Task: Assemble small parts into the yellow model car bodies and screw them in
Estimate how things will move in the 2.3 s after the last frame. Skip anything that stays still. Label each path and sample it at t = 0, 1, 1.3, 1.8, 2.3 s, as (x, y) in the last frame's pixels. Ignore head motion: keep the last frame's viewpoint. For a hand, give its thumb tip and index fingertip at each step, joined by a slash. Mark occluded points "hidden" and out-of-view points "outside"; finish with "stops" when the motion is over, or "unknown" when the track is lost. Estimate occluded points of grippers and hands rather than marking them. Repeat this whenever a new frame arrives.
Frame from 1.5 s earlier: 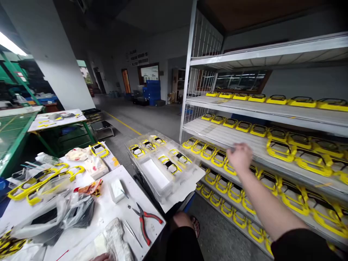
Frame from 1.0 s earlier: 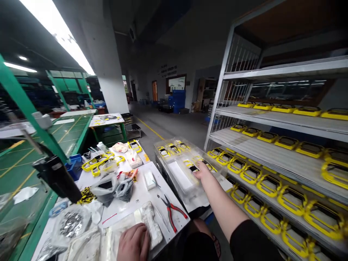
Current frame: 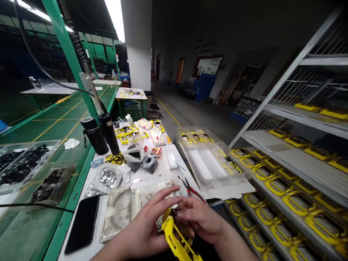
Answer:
yellow model car body: (177, 238) (157, 227) (156, 228) (162, 232) (163, 234)
thin blue applicator stick: (180, 167) (179, 165) (180, 161) (193, 179) (187, 197)
left hand: (178, 236)/(183, 198) (145, 205)/(158, 199) (145, 204)/(156, 202) (151, 212)/(161, 205) (154, 221)/(166, 207)
right hand: (177, 216)/(182, 216) (181, 167)/(181, 166) (186, 165)/(185, 164) (212, 183)/(213, 179) (199, 197)/(201, 193)

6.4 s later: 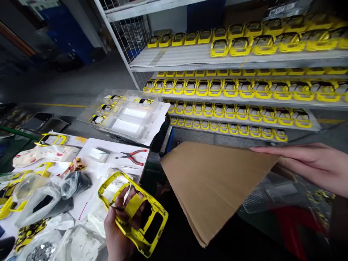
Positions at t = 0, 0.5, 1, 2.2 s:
yellow model car body: (134, 210) (137, 213) (141, 209) (137, 214)
brown cardboard sheet: (216, 183) (195, 155) (193, 148) (139, 143)
left hand: (113, 201)/(125, 189) (116, 205)/(128, 192) (121, 200)/(130, 189) (117, 208)/(126, 197)
right hand: (275, 159)/(254, 149) (218, 151)/(213, 152) (215, 146)/(222, 152) (165, 158)/(166, 155)

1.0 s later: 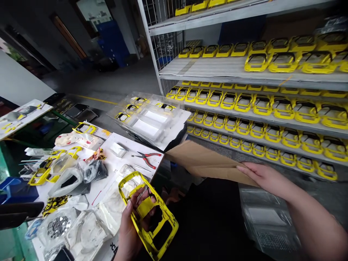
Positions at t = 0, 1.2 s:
brown cardboard sheet: (209, 162) (154, 145)
left hand: (132, 198)/(141, 189) (128, 205)/(136, 195)
right hand: (237, 167)/(243, 176) (177, 165)/(178, 162)

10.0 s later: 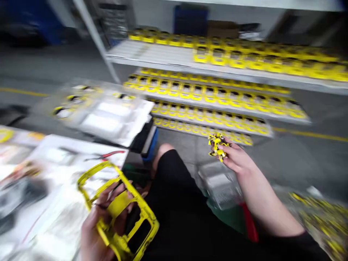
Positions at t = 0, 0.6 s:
yellow model car body: (119, 209) outside
bunch of small yellow and black parts: (217, 146) (3, 230)
left hand: (100, 202)/(110, 185) outside
right hand: (215, 146)/(216, 139) (9, 239)/outside

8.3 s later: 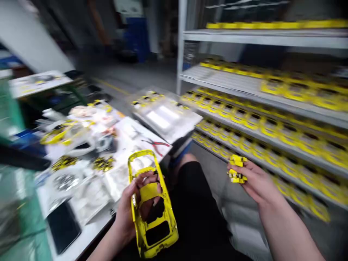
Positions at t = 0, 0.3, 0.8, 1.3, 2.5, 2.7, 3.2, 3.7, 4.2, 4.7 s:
yellow model car body: (152, 202) (98, 212) (114, 192) (120, 192) (123, 193) (124, 193) (124, 193) stops
bunch of small yellow and black parts: (237, 169) (127, 149) (100, 162) hidden hidden hidden hidden hidden hidden hidden
single small yellow and black part: hidden hidden hidden hidden hidden hidden hidden (108, 162) (105, 153) (117, 162)
left hand: (138, 180)/(152, 176) (71, 209)/(97, 189) (99, 190)/(119, 176) (104, 188)/(123, 176) (108, 189)/(126, 177) (109, 189)/(127, 176) stops
right hand: (231, 163)/(232, 164) (122, 154)/(118, 150) (106, 162)/(98, 162) (109, 156)/(114, 156) (108, 159)/(108, 159) (109, 160)/(108, 161) (109, 161)/(108, 163) (108, 164)/(110, 164) (102, 160)/(110, 156) (115, 158)/(119, 156)

